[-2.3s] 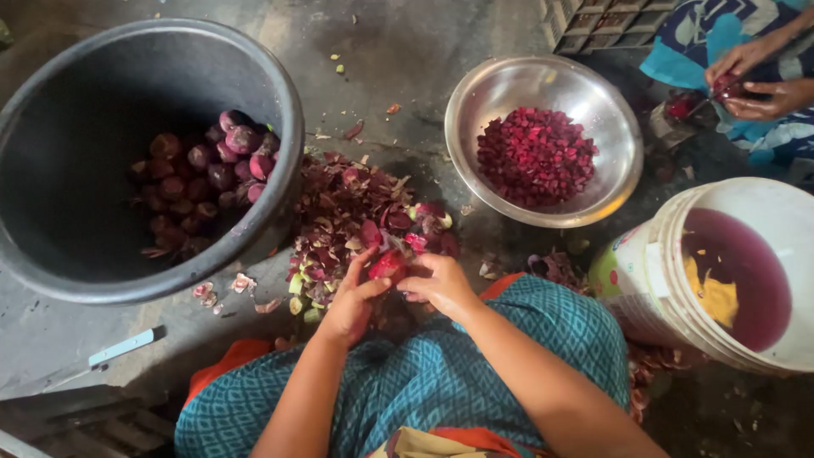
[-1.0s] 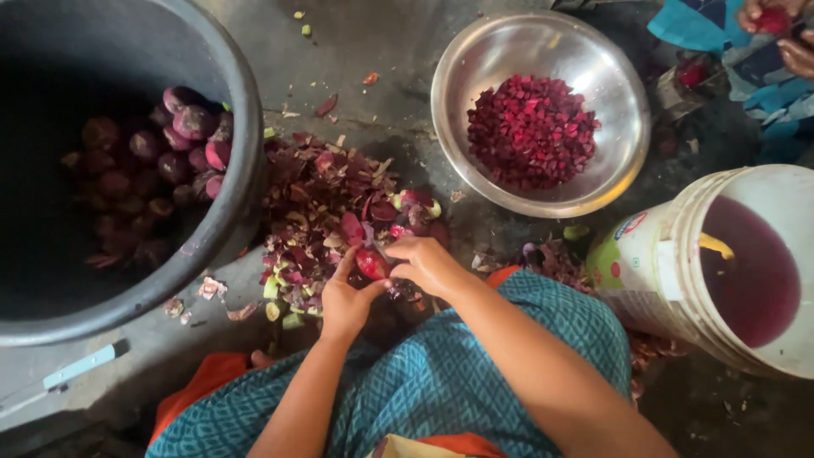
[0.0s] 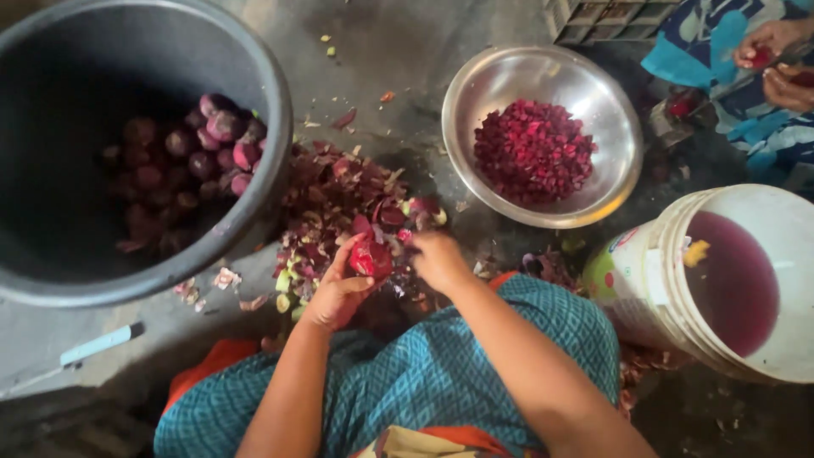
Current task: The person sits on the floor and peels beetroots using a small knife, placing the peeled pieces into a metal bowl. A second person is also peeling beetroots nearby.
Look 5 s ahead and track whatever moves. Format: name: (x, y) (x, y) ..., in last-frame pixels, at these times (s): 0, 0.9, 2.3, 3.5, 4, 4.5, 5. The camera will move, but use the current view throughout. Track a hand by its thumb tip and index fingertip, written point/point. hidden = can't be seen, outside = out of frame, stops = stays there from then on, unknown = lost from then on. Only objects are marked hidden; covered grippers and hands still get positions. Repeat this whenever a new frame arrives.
peeled red beetroot: (370, 258) (394, 261) (387, 246) (393, 267) (401, 256) (386, 250) (376, 264)
left hand: (370, 284)/(362, 236) (392, 278)/(382, 244) (377, 244)/(380, 236) (392, 269)/(391, 255) (403, 272)/(391, 248) (388, 253)/(382, 241) (394, 266)/(387, 249)
right hand: (414, 258)/(408, 242) (408, 273)/(399, 241) (397, 231)/(388, 225) (408, 284)/(404, 248) (418, 265)/(410, 242) (407, 244)/(402, 230) (419, 261)/(413, 243)

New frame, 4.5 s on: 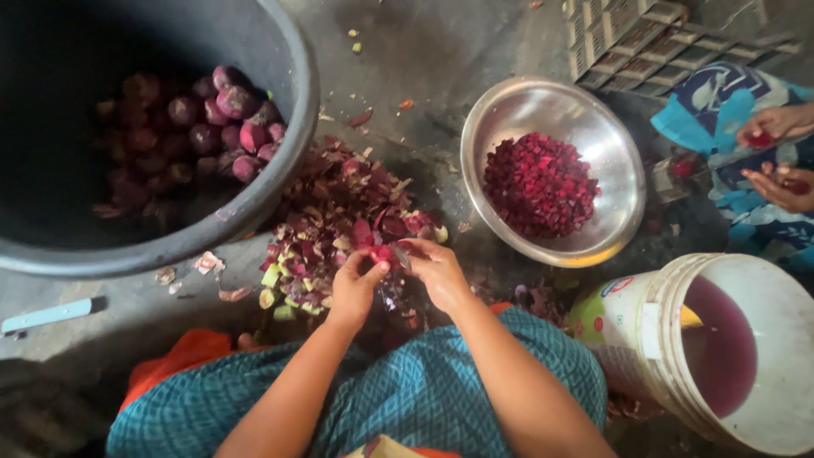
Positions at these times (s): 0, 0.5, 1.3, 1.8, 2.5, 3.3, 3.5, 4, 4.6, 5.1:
peeled red beetroot: (384, 257) (371, 270) (394, 259) (387, 258) (374, 264) (396, 266) (395, 265) (383, 269) (381, 264) (375, 265)
left hand: (386, 261)/(380, 247) (391, 274)/(383, 256) (395, 273)/(388, 253) (385, 267)/(376, 256) (369, 254)/(377, 253) (398, 274)/(392, 265) (392, 270)/(388, 262) (388, 268)/(383, 265) (391, 278)/(390, 272) (382, 271)/(381, 264)
right hand: (407, 254)/(402, 240) (416, 274)/(411, 254) (409, 269)/(405, 257) (396, 270)/(397, 262) (403, 265)/(401, 253) (412, 273)/(413, 252) (404, 272)/(410, 249) (402, 270)/(408, 261) (410, 268)/(407, 260) (401, 272)/(399, 256)

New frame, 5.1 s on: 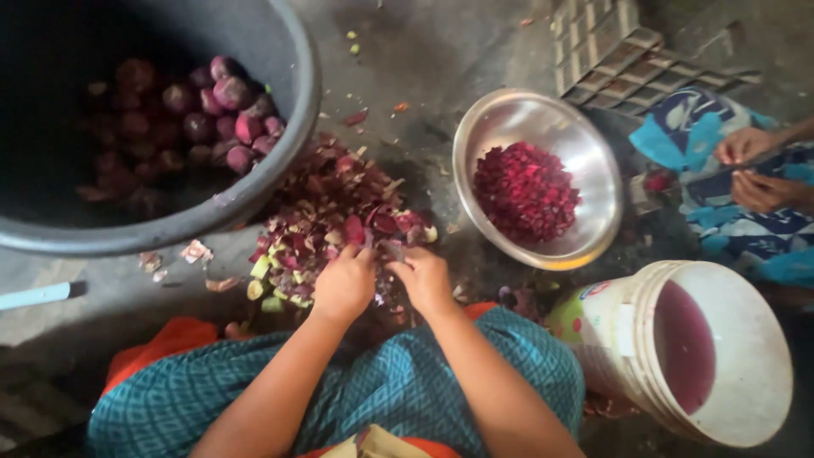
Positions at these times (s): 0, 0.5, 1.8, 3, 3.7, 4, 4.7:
peeled red beetroot: (365, 258) (362, 262) (385, 283) (394, 260) (383, 252) (370, 258) (368, 262)
left hand: (372, 264)/(372, 257) (372, 270)/(372, 263) (390, 283)/(392, 269) (396, 273)/(390, 249) (384, 261)/(379, 251) (374, 256)/(373, 256) (370, 260)/(372, 257)
right hand: (391, 267)/(391, 251) (388, 265)/(390, 253) (436, 261)/(435, 256) (406, 269)/(404, 252) (397, 258)/(391, 251) (390, 256)/(387, 259) (391, 250)/(384, 256)

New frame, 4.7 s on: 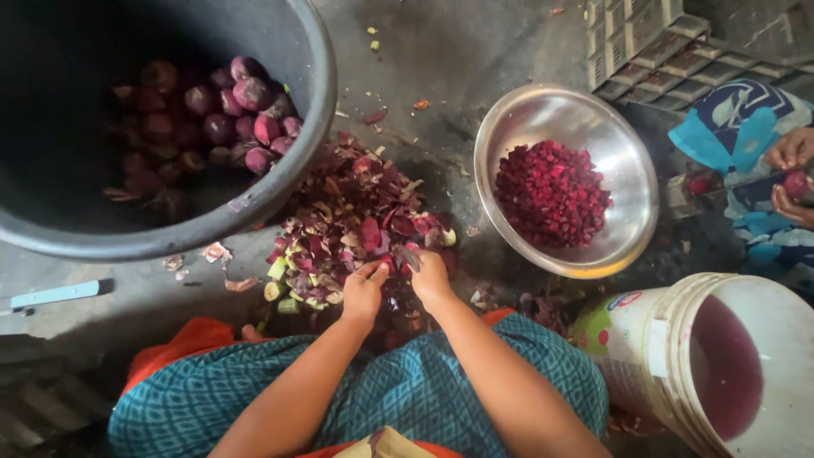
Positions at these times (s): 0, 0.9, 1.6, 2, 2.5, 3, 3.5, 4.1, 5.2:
peeled red beetroot: (383, 266) (389, 275) (401, 263) (395, 263) (391, 258) (402, 269) stops
left hand: (385, 264)/(387, 261) (398, 279)/(391, 268) (398, 266)/(396, 259) (393, 268)/(388, 264) (394, 259)/(392, 262) (398, 279)/(392, 276) (405, 281)/(401, 264) (401, 267)/(400, 264) (404, 267)/(404, 264)
right hand: (406, 253)/(399, 259) (418, 278)/(413, 260) (416, 270)/(412, 255) (407, 267)/(404, 256) (409, 253)/(403, 243) (410, 283)/(404, 259) (418, 276)/(415, 270) (412, 284)/(416, 268) (412, 283)/(412, 263)

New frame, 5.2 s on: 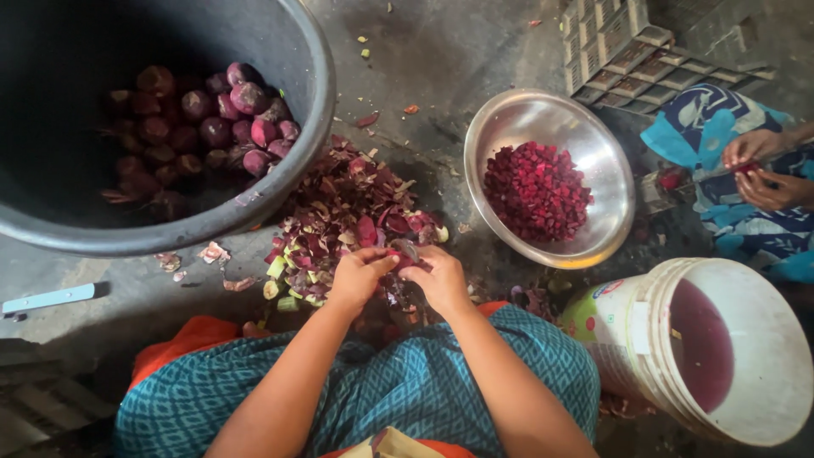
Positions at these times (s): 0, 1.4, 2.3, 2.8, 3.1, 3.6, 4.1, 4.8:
peeled red beetroot: (398, 258) (387, 251) (390, 251) (403, 261) (400, 256) (388, 253) (397, 257) (375, 257)
left hand: (395, 259)/(395, 257) (385, 258)/(380, 245) (388, 256)/(384, 246) (391, 264)/(391, 251) (392, 264)/(388, 251) (384, 258)/(383, 250) (395, 260)/(393, 252) (379, 258)/(379, 254)
right hand: (403, 274)/(403, 254) (395, 260)/(398, 244) (396, 261)/(398, 243) (398, 274)/(400, 250) (400, 267)/(401, 246) (393, 262)/(394, 242) (403, 265)/(405, 247) (389, 257)/(392, 242)

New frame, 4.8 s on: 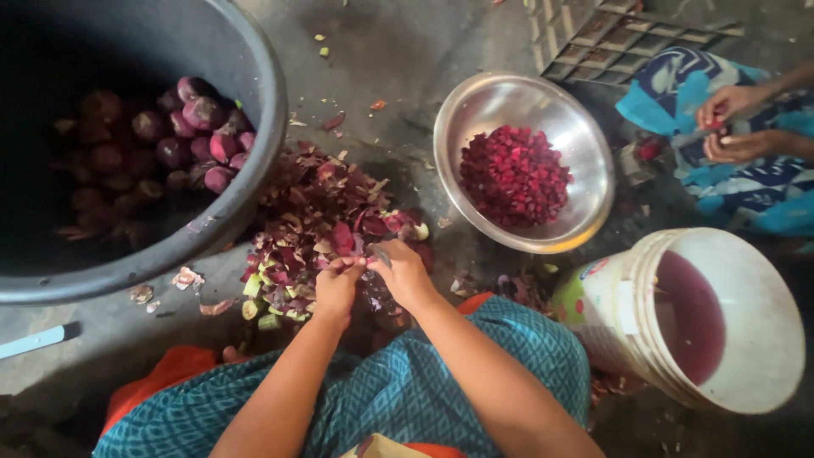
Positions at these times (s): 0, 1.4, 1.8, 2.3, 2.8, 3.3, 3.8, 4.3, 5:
peeled red beetroot: (356, 262) (384, 271) (383, 272) (377, 267) (370, 262) (373, 264) (382, 266) (367, 263) (374, 268)
left hand: (362, 262)/(362, 259) (377, 278)/(382, 269) (385, 290)/(379, 267) (376, 273)/(371, 266) (366, 264)/(361, 261) (372, 271)/(373, 260) (376, 271)/(371, 259) (364, 262)/(363, 255) (372, 267)/(370, 260)
right hand: (370, 261)/(371, 246) (395, 274)/(389, 257) (392, 278)/(386, 261) (390, 278)/(388, 258) (386, 262)/(379, 250) (388, 265)/(382, 248) (392, 275)/(392, 257) (379, 271)/(383, 258) (382, 285)/(385, 260)

